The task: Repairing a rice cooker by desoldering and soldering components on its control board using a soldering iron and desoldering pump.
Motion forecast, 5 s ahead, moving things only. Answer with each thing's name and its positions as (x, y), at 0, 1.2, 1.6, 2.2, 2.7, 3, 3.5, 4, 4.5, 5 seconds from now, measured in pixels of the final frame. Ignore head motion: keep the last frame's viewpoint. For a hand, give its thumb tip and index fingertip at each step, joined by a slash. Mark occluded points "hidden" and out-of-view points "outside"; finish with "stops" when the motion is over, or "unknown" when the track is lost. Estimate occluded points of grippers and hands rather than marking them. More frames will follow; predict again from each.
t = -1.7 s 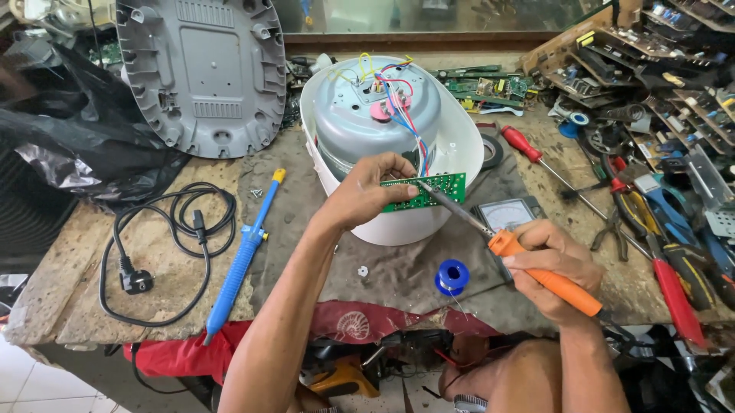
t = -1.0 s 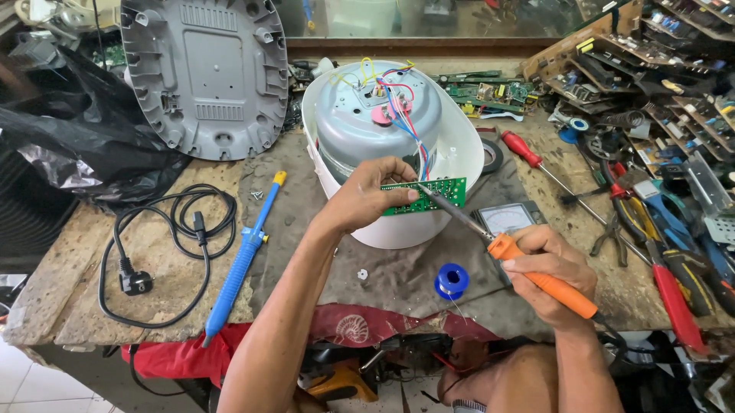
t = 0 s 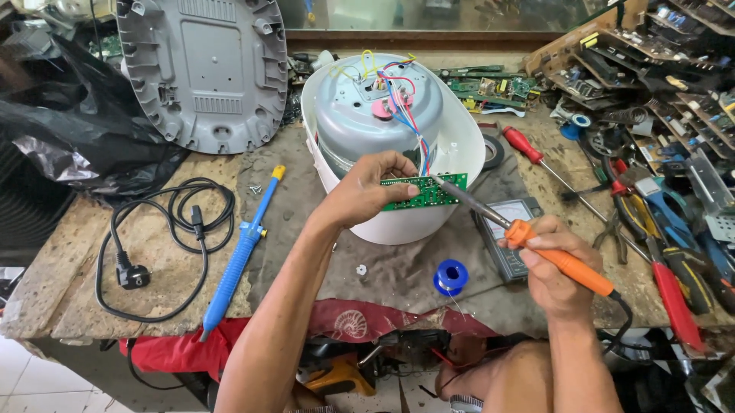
orange-handled soldering iron: (520, 234) (559, 230) (505, 163) (495, 177) (498, 129) (492, 134) (479, 138) (488, 136) stops
green control circuit board: (424, 192) (429, 202) (425, 203) (424, 209) (426, 173) (425, 176) (415, 191) (422, 189) stops
blue solder wire spool: (450, 276) (450, 276) (450, 276) (450, 276) (450, 276) (450, 276) (450, 276) (453, 275) (360, 284) (373, 248)
left hand: (416, 192)/(416, 178) (419, 206)/(420, 189) (423, 209)/(425, 189) (408, 212)/(401, 202) (411, 179)/(403, 173) (411, 181)/(406, 176) (415, 244)/(415, 237) (457, 289)/(450, 260) (373, 278)/(369, 272) (416, 236)/(399, 235)
right hand: (526, 255)/(532, 244) (568, 259)/(577, 241) (468, 204)/(490, 178) (464, 207)/(483, 184) (471, 157)/(489, 137) (465, 161)/(487, 138) (453, 172)/(474, 146) (457, 174)/(477, 148) (458, 173)/(477, 148) (462, 172)/(482, 144)

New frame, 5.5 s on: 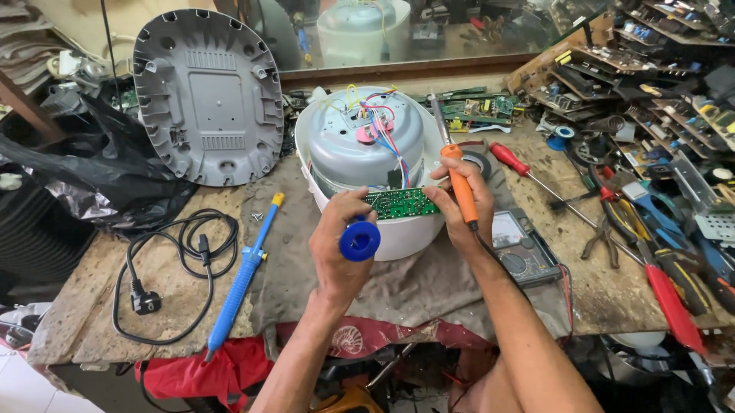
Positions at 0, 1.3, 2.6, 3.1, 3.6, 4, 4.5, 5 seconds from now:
orange-handled soldering iron: (451, 154) (482, 268) (454, 261) (454, 260) (453, 260) (453, 260) (462, 263) (453, 263)
blue solder wire spool: (359, 240) (362, 228) (366, 231) (370, 230) stops
left hand: (372, 211)/(369, 208) (373, 206)/(358, 183) (370, 206)/(365, 184) (372, 205)/(370, 184) stops
right hand: (427, 186)/(445, 158) (498, 290)/(503, 267) (461, 284)/(468, 266) (461, 284)/(468, 268) (462, 283)/(468, 267) (462, 283)/(468, 266) (471, 292)/(479, 270) (460, 288)/(467, 269)

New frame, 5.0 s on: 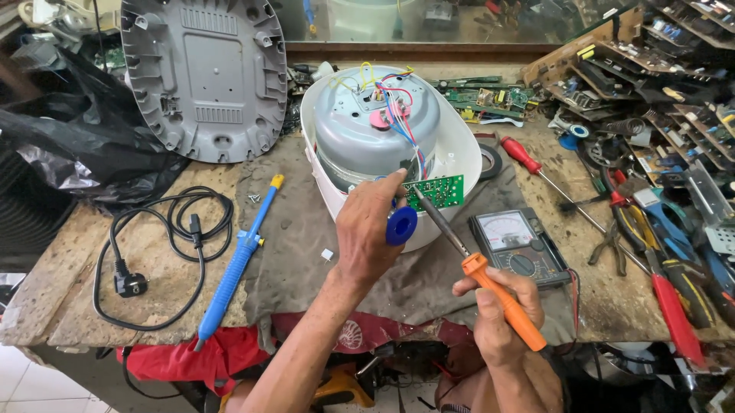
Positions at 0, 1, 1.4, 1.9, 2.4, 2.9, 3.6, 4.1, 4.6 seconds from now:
orange-handled soldering iron: (475, 265) (496, 268) (511, 217) (501, 198) (511, 209) (501, 191) (491, 205) (506, 202) (517, 246)
green control circuit board: (423, 194) (427, 196) (435, 211) (424, 214) (424, 212) (436, 211) (432, 227) (424, 214) (423, 203)
blue solder wire spool: (400, 225) (399, 229) (396, 255) (379, 260) (284, 252) (283, 259) stops
left hand: (398, 196)/(401, 174) (400, 199)/(399, 177) (406, 220)/(403, 199) (391, 224)/(377, 202) (305, 255)/(273, 213) (414, 224)/(421, 200) (411, 231)/(420, 218) (412, 220)/(418, 198) (415, 207)/(416, 192)
right hand: (482, 293)/(490, 273) (507, 302)/(515, 277) (471, 249)/(500, 227) (466, 225)/(485, 206) (474, 232)/(496, 214) (471, 215)/(491, 198) (461, 229)/(479, 214) (471, 230)/(496, 213) (537, 279)/(528, 258)

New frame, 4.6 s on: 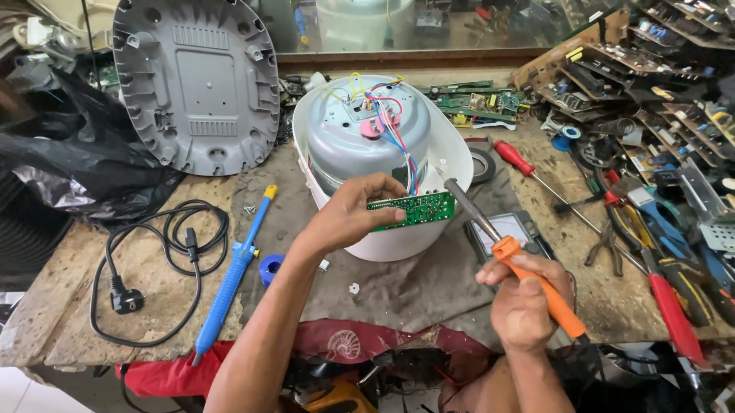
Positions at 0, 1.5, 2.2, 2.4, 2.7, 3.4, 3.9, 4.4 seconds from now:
orange-handled soldering iron: (506, 250) (454, 299) (465, 270) (478, 227) (460, 201) (522, 258) (508, 272) (501, 265)
green control circuit board: (411, 211) (407, 229) (407, 229) (407, 229) (406, 223) (410, 214) (418, 210) (420, 210)
blue solder wire spool: (271, 270) (387, 319) (353, 325) (328, 310) (362, 281) (372, 255) (387, 253) (396, 256)
left hand: (404, 215)/(406, 199) (412, 318)/(396, 290) (389, 325)/(373, 294) (363, 298)/(345, 278) (383, 263)/(357, 216) (380, 251)/(363, 193) (396, 246)/(378, 193) (404, 248)/(383, 201)
right hand: (527, 283)/(517, 262) (443, 342)/(456, 322) (459, 295)/(462, 291) (461, 256)/(469, 247) (441, 227)/(442, 213) (545, 285)/(541, 265) (530, 294)/(526, 278) (521, 289)/(514, 272)

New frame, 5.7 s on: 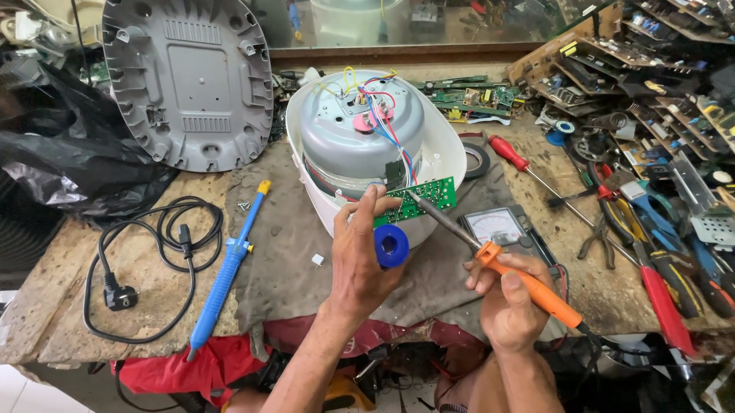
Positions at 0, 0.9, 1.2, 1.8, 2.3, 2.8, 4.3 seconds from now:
orange-handled soldering iron: (489, 255) (504, 261) (512, 265) (525, 268) (504, 257) stops
blue solder wire spool: (389, 245) (384, 242) (380, 242) (374, 244) (386, 247) stops
left hand: (403, 234)/(373, 192) (398, 236)/(361, 191) (396, 235)/(356, 189) (398, 239)/(348, 189) (406, 240)/(359, 195) stops
right hand: (508, 278)/(501, 262) (525, 285)/(517, 269) (540, 287)/(527, 274) (556, 290)/(546, 276) (530, 278)/(522, 265) (526, 275)/(517, 262) (524, 274)/(516, 261)

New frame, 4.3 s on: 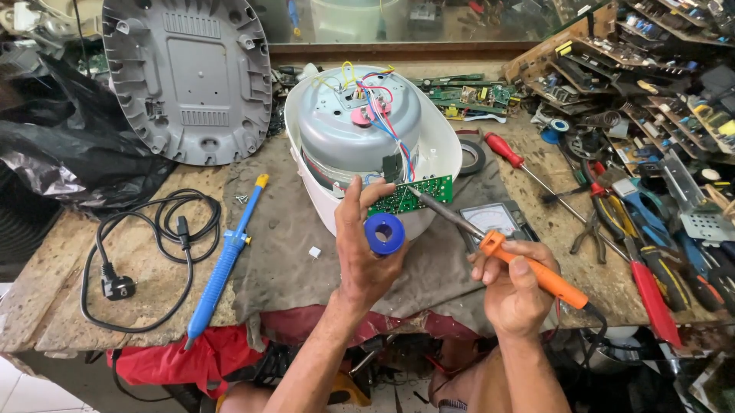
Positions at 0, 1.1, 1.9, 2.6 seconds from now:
orange-handled soldering iron: (493, 242) (505, 385) (527, 244) (598, 162)
green control circuit board: (410, 195) (404, 203) stops
blue solder wire spool: (384, 233) (355, 247) (281, 251) (281, 265)
left hand: (399, 225)/(356, 182) (377, 238)/(328, 192) (304, 252)/(278, 227) (287, 247)/(270, 231)
right hand: (515, 262)/(508, 250) (521, 400)/(504, 386) (525, 278)/(537, 256) (567, 160)/(558, 153)

